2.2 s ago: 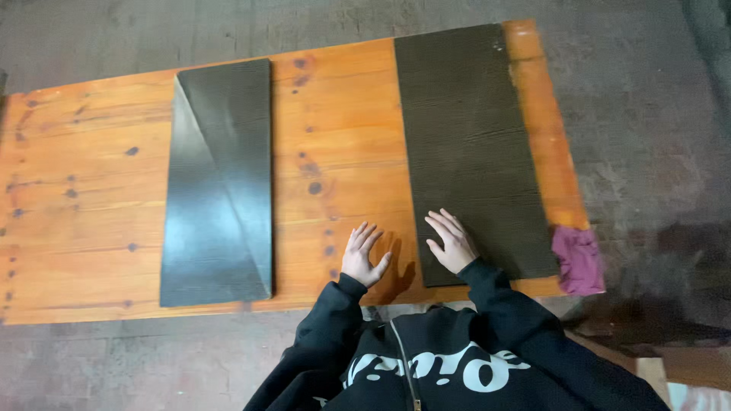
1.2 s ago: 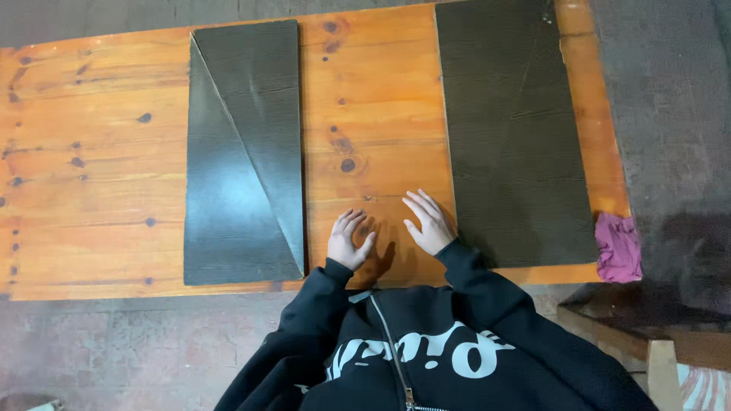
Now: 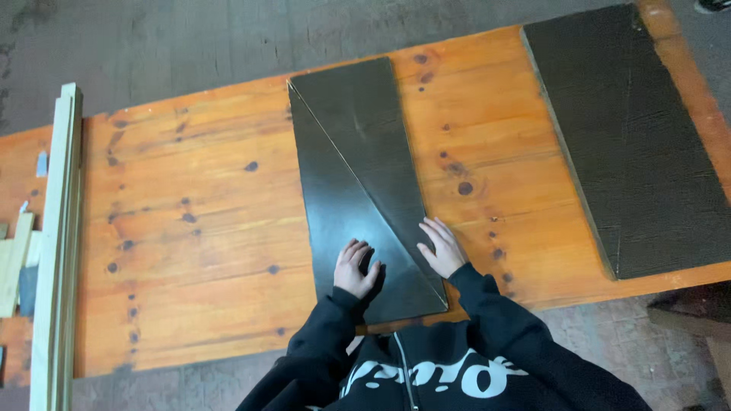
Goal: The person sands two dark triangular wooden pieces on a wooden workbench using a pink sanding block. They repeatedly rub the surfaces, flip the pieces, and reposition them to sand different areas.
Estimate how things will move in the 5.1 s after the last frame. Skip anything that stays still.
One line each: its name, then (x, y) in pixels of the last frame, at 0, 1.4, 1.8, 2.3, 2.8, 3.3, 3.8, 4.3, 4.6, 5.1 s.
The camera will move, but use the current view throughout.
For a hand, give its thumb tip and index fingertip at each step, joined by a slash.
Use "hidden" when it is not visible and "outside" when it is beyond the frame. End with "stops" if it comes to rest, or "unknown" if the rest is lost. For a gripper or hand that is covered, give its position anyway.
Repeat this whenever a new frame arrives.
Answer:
dark triangular wooden board: (373, 145) (373, 145) (373, 145) (372, 140) (377, 138) (375, 138) (392, 143) (404, 138) (400, 136) (401, 126)
left hand: (382, 261)/(371, 246) (379, 240)/(372, 226) (370, 246)/(365, 233) (367, 245)/(362, 234) (370, 243)/(367, 234) (385, 203)/(377, 199) (384, 158)/(380, 178) (390, 165)/(393, 181) (387, 170)/(395, 185) (403, 172)/(403, 188)
right hand: (419, 243)/(419, 221) (388, 241)/(399, 218) (385, 243)/(399, 215) (395, 237)/(400, 214) (404, 237)/(407, 209) (412, 233)/(410, 214) (426, 237)/(423, 224) (442, 238)/(445, 224) (480, 220)/(478, 212) (491, 218)/(478, 214)

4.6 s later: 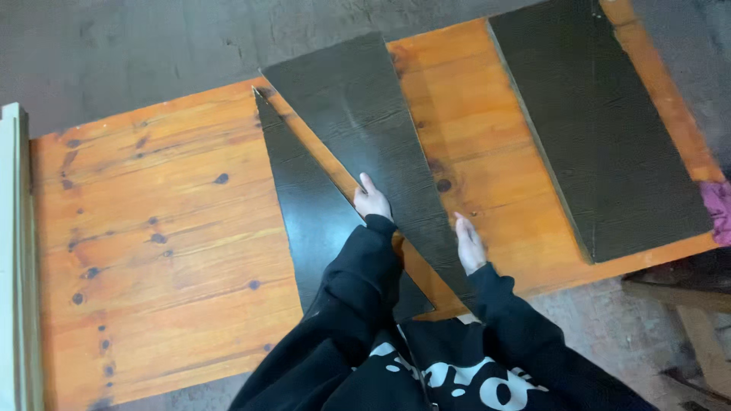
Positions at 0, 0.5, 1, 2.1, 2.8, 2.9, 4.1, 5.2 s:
dark triangular wooden board: (373, 137) (376, 127) (425, 117) (452, 106) (467, 108) (470, 109) stops
left hand: (363, 173)/(373, 187) (380, 175)/(381, 190) (435, 170)/(432, 183) (460, 155)/(456, 174) (470, 141)/(462, 162) (472, 139)/(465, 161) (465, 135)/(453, 155) (475, 129)/(454, 155)
right hand: (459, 217)/(457, 209) (470, 215)/(456, 210) (527, 199)/(514, 188) (503, 238)/(512, 205) (519, 222)/(523, 190) (519, 218)/(523, 188) (520, 214)/(524, 180) (514, 211)/(519, 180)

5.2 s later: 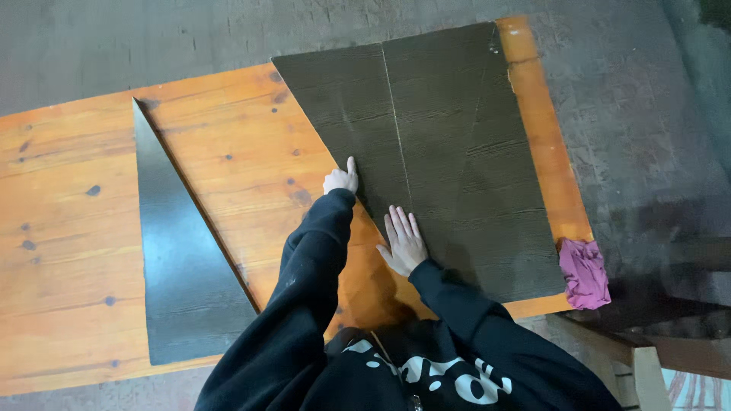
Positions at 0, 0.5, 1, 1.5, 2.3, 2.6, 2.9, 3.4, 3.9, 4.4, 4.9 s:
left hand: (354, 157)/(341, 179) (354, 159)/(340, 179) (355, 163)/(339, 180) (371, 224)/(359, 237) (382, 279)/(372, 283) (381, 299)/(370, 302) (382, 308)/(371, 309) (382, 311)/(370, 312) (396, 299)/(387, 301) (483, 295)/(474, 288) (560, 294)/(562, 273)
right hand: (376, 247)/(385, 216) (377, 244)/(384, 216) (375, 244)/(383, 215) (381, 252)/(384, 227) (391, 276)/(392, 253) (395, 286)/(396, 262) (405, 287)/(399, 265) (406, 288)/(401, 267) (409, 288)/(406, 267) (520, 295)/(528, 278) (599, 293)/(633, 285)

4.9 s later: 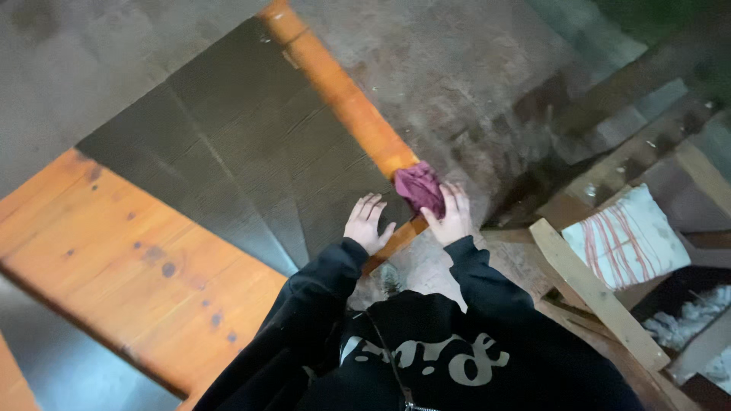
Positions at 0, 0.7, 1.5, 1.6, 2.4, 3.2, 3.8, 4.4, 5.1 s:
pink cloth: (419, 190) (410, 185) (318, 235) (298, 254) (284, 273) (290, 281) (290, 272) (285, 268) (283, 267)
left hand: (394, 223)/(385, 204) (396, 211)/(384, 187) (302, 267)/(281, 254) (288, 281)/(267, 269) (289, 301)/(269, 288) (290, 293)/(266, 281) stops
right hand: (423, 204)/(441, 184) (417, 203)/(418, 173) (334, 243)/(322, 226) (315, 262)/(300, 247) (281, 288)/(274, 264) (298, 294)/(279, 282) (298, 290)/(279, 275) (290, 285)/(274, 268) (286, 284)/(270, 267)

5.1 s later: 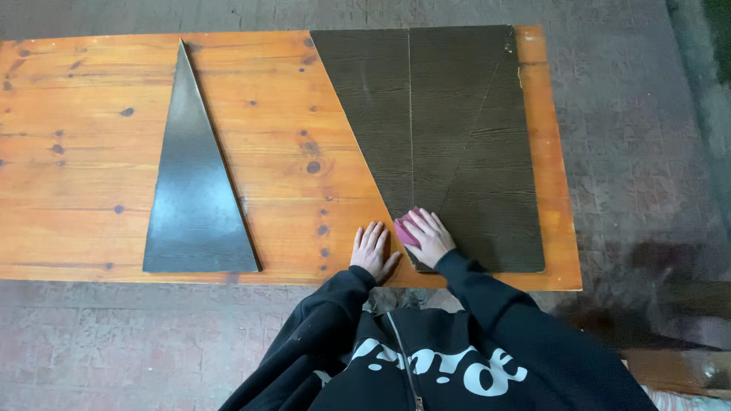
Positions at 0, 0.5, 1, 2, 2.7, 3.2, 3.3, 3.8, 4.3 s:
pink cloth: (411, 229) (414, 232) (400, 233) (411, 223) (406, 222) (398, 224) (401, 227) (397, 216) (402, 212)
left hand: (402, 251)/(389, 227) (408, 255)/(390, 226) (407, 255)/(389, 226) (405, 253)/(389, 225) (404, 249)/(389, 224) (405, 243)/(387, 217) stops
right hand: (403, 244)/(401, 222) (408, 246)/(404, 225) (396, 246)/(392, 223) (404, 238)/(401, 216) (400, 237)/(396, 215) (393, 240)/(388, 218) (398, 243)/(392, 221) (389, 232)/(390, 210) (396, 227)/(394, 206)

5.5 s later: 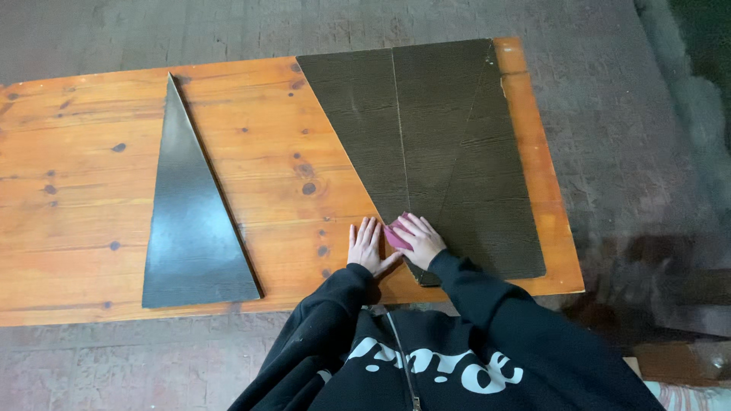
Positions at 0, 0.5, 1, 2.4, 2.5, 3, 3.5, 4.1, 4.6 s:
pink cloth: (400, 235) (388, 231) (392, 227) (394, 228) (397, 231) (394, 226) (390, 224) (387, 221) (391, 215)
left hand: (403, 255)/(380, 221) (399, 253)/(377, 221) (402, 252)/(378, 221) (400, 246)/(377, 215) (400, 247)/(378, 214) (401, 243)/(377, 211) stops
right hand: (395, 249)/(391, 227) (382, 243)/(380, 223) (385, 240)/(384, 220) (389, 240)/(386, 221) (392, 243)/(388, 223) (388, 237)/(386, 217) (383, 235)/(383, 216) (381, 233)/(378, 214) (385, 227)/(383, 209)

